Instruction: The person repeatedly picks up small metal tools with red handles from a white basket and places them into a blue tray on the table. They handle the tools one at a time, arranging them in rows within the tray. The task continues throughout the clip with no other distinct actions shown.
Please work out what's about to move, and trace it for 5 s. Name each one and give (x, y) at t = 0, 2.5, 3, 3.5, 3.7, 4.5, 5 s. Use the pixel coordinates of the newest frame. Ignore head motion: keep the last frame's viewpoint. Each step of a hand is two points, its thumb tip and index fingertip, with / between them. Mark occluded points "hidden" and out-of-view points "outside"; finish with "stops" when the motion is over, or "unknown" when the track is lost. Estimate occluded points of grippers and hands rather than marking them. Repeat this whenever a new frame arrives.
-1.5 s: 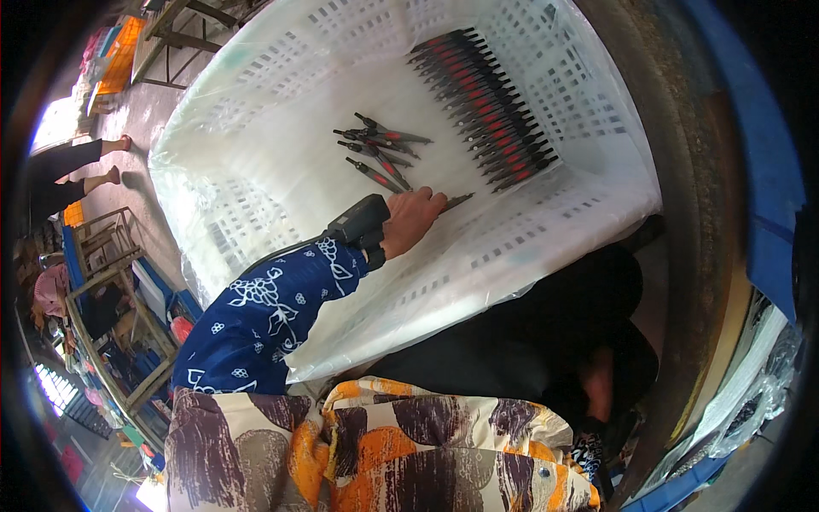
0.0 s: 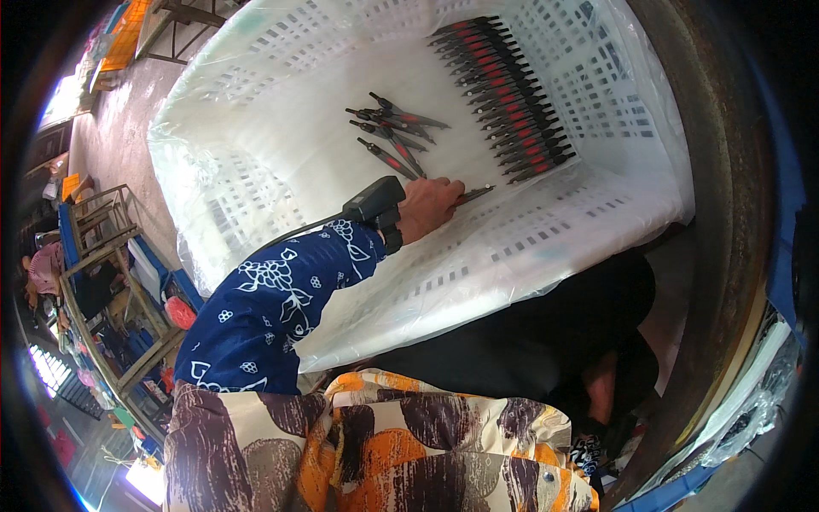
black and red compass tool: (388, 159) (400, 168) (452, 196) (456, 197) (456, 197) (465, 197) (469, 194)
left hand: (451, 209)/(454, 194) (375, 158)/(383, 153) (431, 200)/(434, 195) (438, 197)/(442, 193) (440, 195)/(445, 190) (450, 204)/(456, 194) (450, 200)/(459, 191)
right hand: (581, 368)/(585, 358) (599, 354)/(603, 349) (604, 356)/(608, 352) (608, 356)/(612, 354) (608, 356)/(612, 355) (608, 357)/(611, 355) (584, 355)/(588, 348)

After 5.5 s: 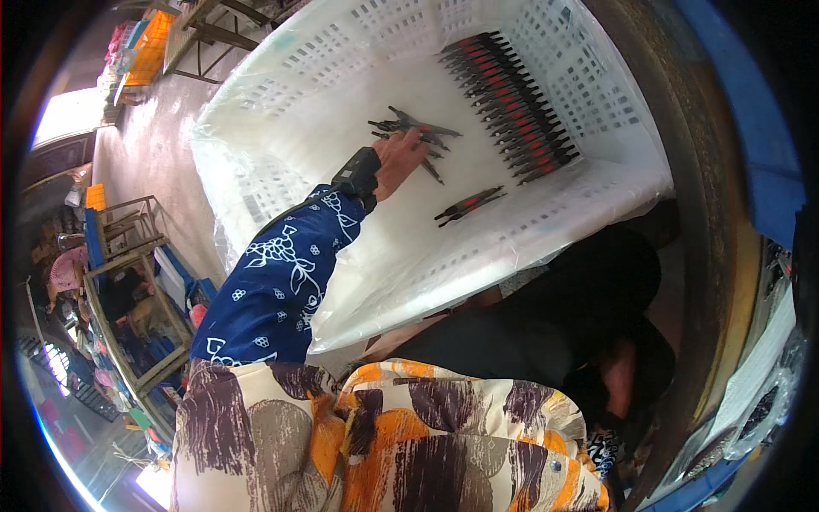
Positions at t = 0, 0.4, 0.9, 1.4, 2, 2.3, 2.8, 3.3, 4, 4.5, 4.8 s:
black and red compass tool: (422, 159) (435, 169) (470, 190) (474, 189) (466, 194) stops
black and red compass tool: (407, 142) (407, 142) (407, 142) (407, 142) (407, 142) (408, 145) (436, 164) (465, 185) (468, 183) (461, 187) (461, 187)
left hand: (411, 159)/(422, 148) (422, 174)/(424, 166) (448, 197)/(454, 192) (454, 196)/(458, 190) (434, 177)/(444, 168) (399, 146)/(407, 139) (425, 166)/(429, 162) (454, 185)/(461, 180) (454, 185)/(461, 182) (404, 138)/(413, 130) (403, 139)/(414, 131)

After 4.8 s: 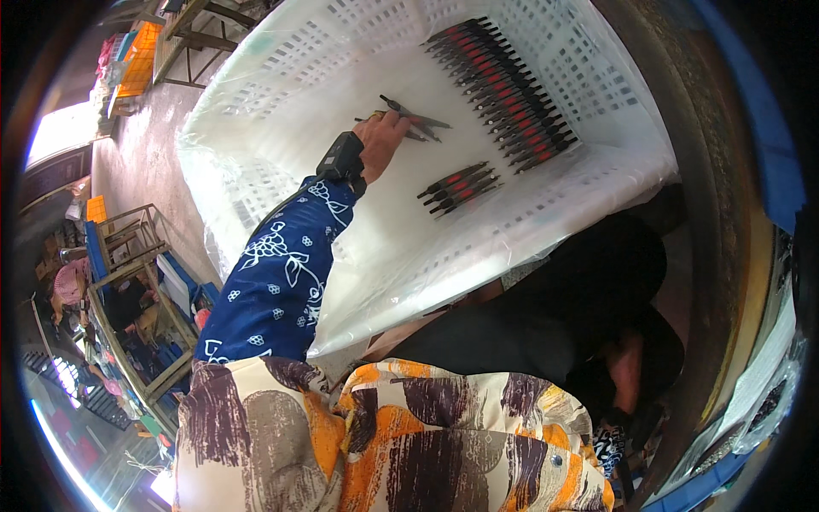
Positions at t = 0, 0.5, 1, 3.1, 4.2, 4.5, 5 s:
black and red compass tool: (397, 129) (455, 165) (457, 166) (450, 173) stops
black and red compass tool: (415, 120) (415, 120) (415, 120) (445, 164) stops
black and red compass tool: (411, 118) (411, 118) (411, 118) (411, 118) (439, 156) stops
left hand: (394, 133)/(405, 124) (448, 167)/(448, 158) (450, 165)/(451, 160) (430, 164)/(441, 157) (428, 162)/(426, 157) (424, 161)/(424, 157) (424, 163)/(431, 156)

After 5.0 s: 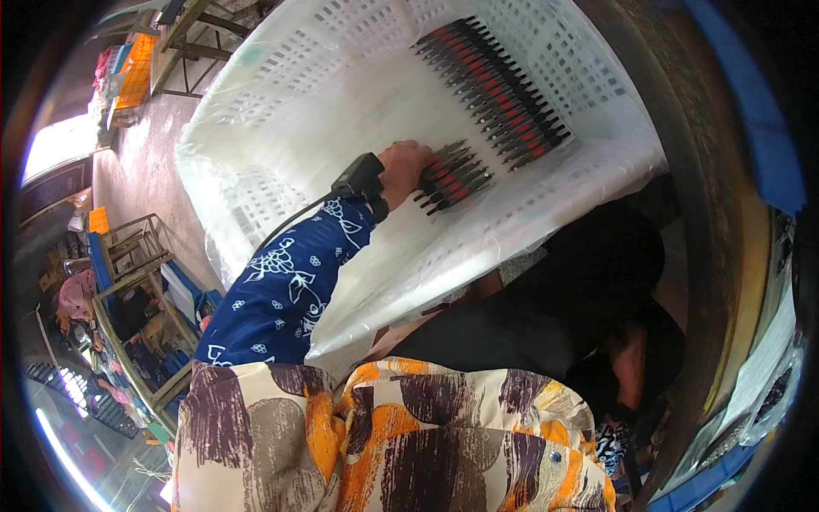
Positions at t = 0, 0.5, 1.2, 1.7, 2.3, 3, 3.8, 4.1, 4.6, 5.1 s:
bunch of black and red compass tools: hidden hidden hidden (748, 154) (748, 154) (769, 172) (380, 1) (392, 106) stops
left hand: (419, 163)/(426, 156) (443, 209)/(437, 158) (437, 218)/(451, 179) (518, 148)/(545, 135) (760, 209)/(780, 170) (758, 165)/(770, 158) outside (385, 85)/(388, 84) (404, 107)/(393, 103) (376, 138)/(376, 141)
right hand: (607, 337)/(613, 335) (608, 338)/(612, 330) (605, 330)/(608, 324) (583, 299)/(591, 289) (587, 300)/(594, 290) (588, 301)/(599, 286) (591, 303)/(597, 287) (592, 303)/(595, 291) (595, 320)/(598, 311) (600, 331)/(602, 322)

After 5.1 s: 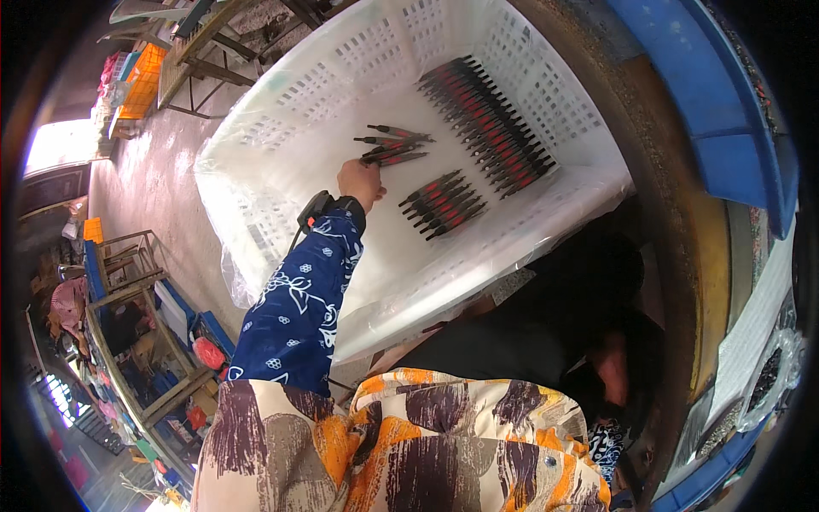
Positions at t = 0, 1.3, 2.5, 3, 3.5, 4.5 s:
black and red compass tool: (398, 159) (410, 167) (433, 179) stops
black and red compass tool: hidden (381, 154) (381, 154) (383, 153) (382, 155) (419, 172)
left hand: (377, 170)/(377, 173) (393, 176)/(391, 169) (410, 187)/(421, 176) (378, 155)/(378, 148) (369, 161)/(368, 159) (405, 176)/(411, 170)
right hand: (590, 350)/(592, 342) (588, 361)/(592, 353) (592, 362)/(592, 358) (592, 358)/(592, 351) (591, 357)/(596, 344) (594, 358)/(599, 343)

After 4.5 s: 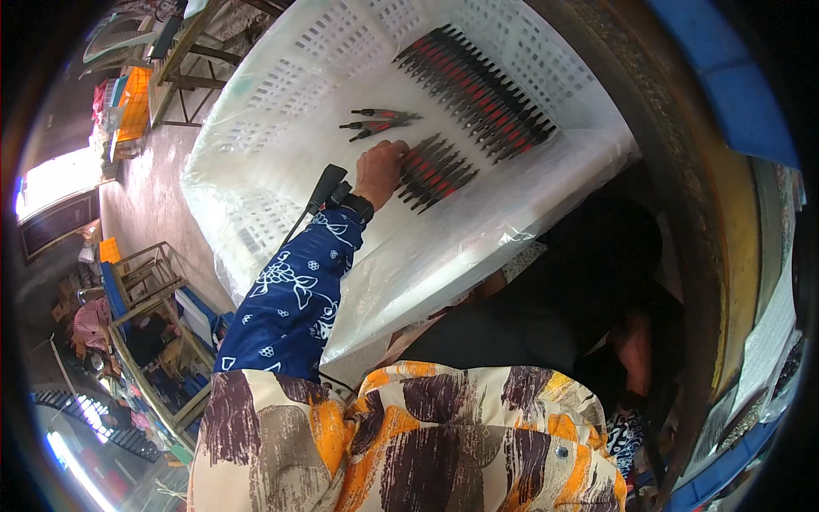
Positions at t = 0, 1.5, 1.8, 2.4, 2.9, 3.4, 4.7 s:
bunch of black and red compass tools: (381, 122) (381, 122) (381, 122) (381, 122) (381, 122) (388, 114) (398, 142)
black and red compass tool: (379, 128) (396, 140) (403, 145) stops
black and red compass tool: (375, 125) (375, 125) (375, 125) (377, 124) (396, 141) stops
left hand: (400, 156)/(405, 150) (381, 148)/(379, 141) (388, 157)/(387, 149) (364, 125)/(368, 118) (386, 150)/(384, 144) (372, 119)/(378, 110) (388, 148)/(397, 129)

